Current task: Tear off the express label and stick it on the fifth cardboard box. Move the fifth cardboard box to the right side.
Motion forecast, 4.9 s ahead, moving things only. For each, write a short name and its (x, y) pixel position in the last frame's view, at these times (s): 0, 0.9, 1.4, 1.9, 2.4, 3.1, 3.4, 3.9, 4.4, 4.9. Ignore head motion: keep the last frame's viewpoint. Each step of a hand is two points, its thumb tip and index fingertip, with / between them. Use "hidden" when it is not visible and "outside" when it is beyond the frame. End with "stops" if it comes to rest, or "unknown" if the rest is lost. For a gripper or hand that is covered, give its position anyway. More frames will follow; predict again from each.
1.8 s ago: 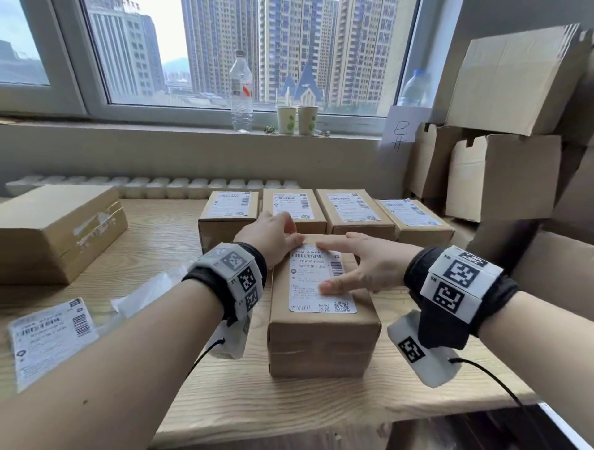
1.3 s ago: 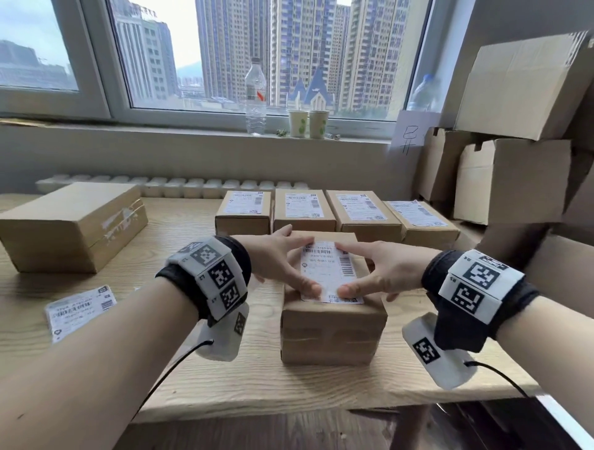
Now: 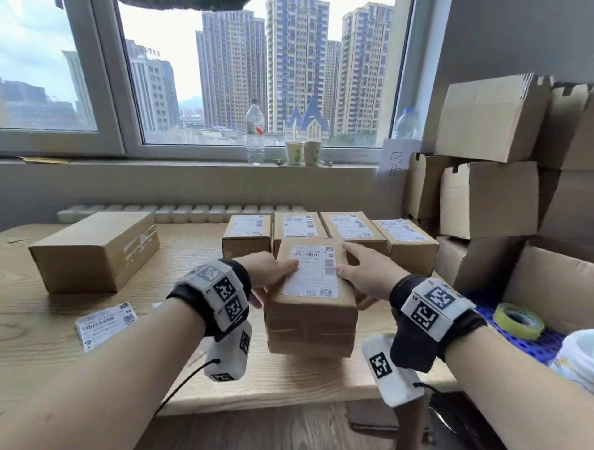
small cardboard box with label: (311, 295) (179, 199) (186, 237) stops
larger taped cardboard box: (97, 251) (97, 251) (97, 251) (97, 251) (83, 243) (128, 165) (236, 194) (312, 290) (302, 319) (302, 319)
left hand: (299, 258)/(283, 282) (164, 197)/(154, 181) (181, 231)/(171, 214) (91, 191)/(66, 179) (68, 232)/(45, 226) (105, 138)/(96, 152) (225, 161)/(218, 182) (298, 250)/(282, 265) (260, 229)/(249, 245) (126, 268)/(116, 273)
right hand: (335, 264)/(337, 241) (206, 203)/(205, 171) (208, 226)/(200, 215) (139, 222)/(136, 219) (107, 248)/(101, 247) (171, 158)/(191, 164) (271, 170)/(286, 184) (336, 250)/(341, 270) (329, 235)/(337, 247) (166, 244)/(172, 245)

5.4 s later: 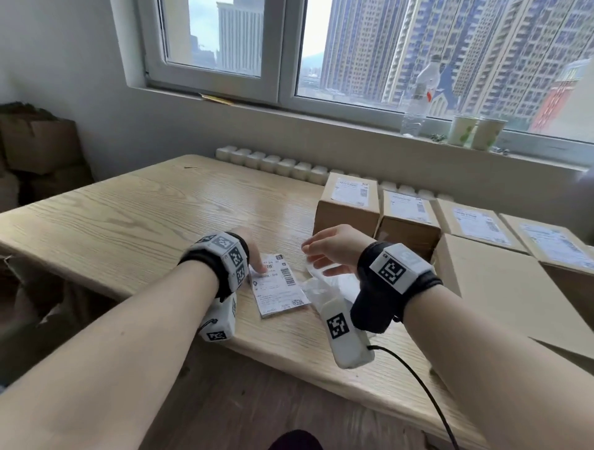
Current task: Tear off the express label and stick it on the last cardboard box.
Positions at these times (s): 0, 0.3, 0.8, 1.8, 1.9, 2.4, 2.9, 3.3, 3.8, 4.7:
printed express label: (277, 284) (287, 252) (360, 228) (427, 250) (428, 250) (433, 255) (426, 257) (428, 261) (435, 235) (538, 239)
white label backing sheet: hidden hidden hidden hidden hidden hidden hidden hidden (366, 230) (430, 297)
left hand: (266, 272)/(247, 261) (286, 230)/(277, 231) (354, 198)/(335, 198) (441, 200)/(436, 203) (445, 203)/(436, 205) (433, 192)/(435, 202) (433, 215)/(440, 214) (420, 209)/(423, 216) (340, 233)/(342, 237) (498, 248)/(488, 252)
right hand: (303, 249)/(300, 252) (323, 233)/(319, 233) (378, 203)/(380, 204) (450, 205)/(456, 204) (453, 206)/(457, 205) (444, 215)/(449, 214) (436, 221)/(442, 219) (439, 214)/(443, 214) (477, 212)/(482, 209) (571, 239)/(589, 225)

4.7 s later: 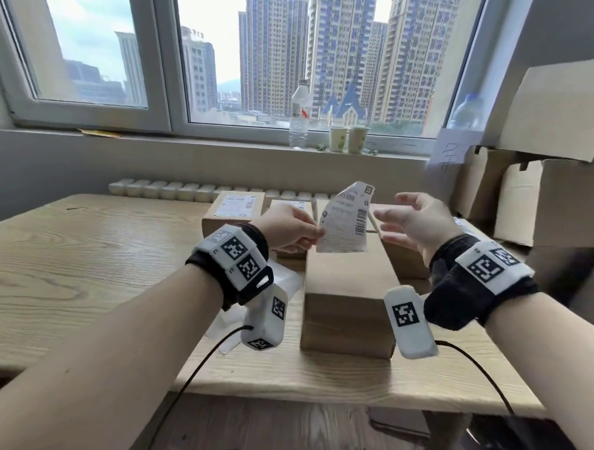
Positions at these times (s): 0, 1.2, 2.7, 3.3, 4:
printed express label: (345, 219) (355, 254) (353, 272) stops
left hand: (328, 231)/(321, 236) (344, 282)/(326, 239) (344, 267)/(338, 241) (351, 277)/(338, 241) (341, 264)/(335, 243)
right hand: (372, 214)/(387, 202) (363, 287)/(377, 233) (352, 257)/(347, 239) (364, 290)/(354, 255) (356, 271)/(356, 248)

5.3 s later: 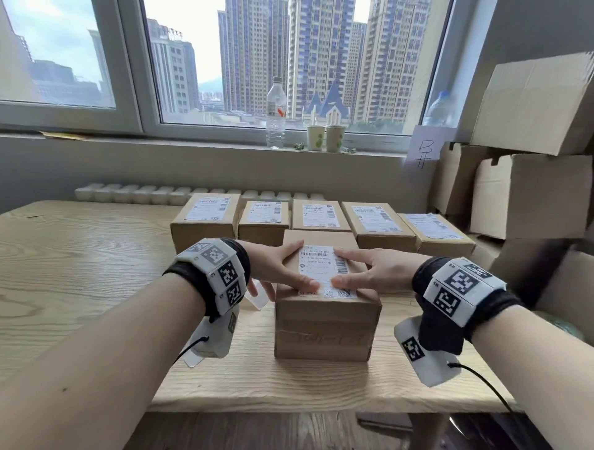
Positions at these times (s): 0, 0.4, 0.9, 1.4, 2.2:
larger taped cardboard box: (325, 297) (326, 296) (337, 260) (222, 154) (112, 211)
printed express label: (325, 272) (327, 271) (339, 236) (225, 141) (113, 192)
left hand: (319, 286)/(303, 241) (315, 259)/(299, 238) (314, 220)/(304, 235) (207, 129)/(194, 133) (92, 191)/(87, 188)
right hand: (328, 280)/(333, 249) (333, 262)/(341, 244) (357, 230)/(370, 206) (233, 162)/(272, 109) (128, 219)/(135, 190)

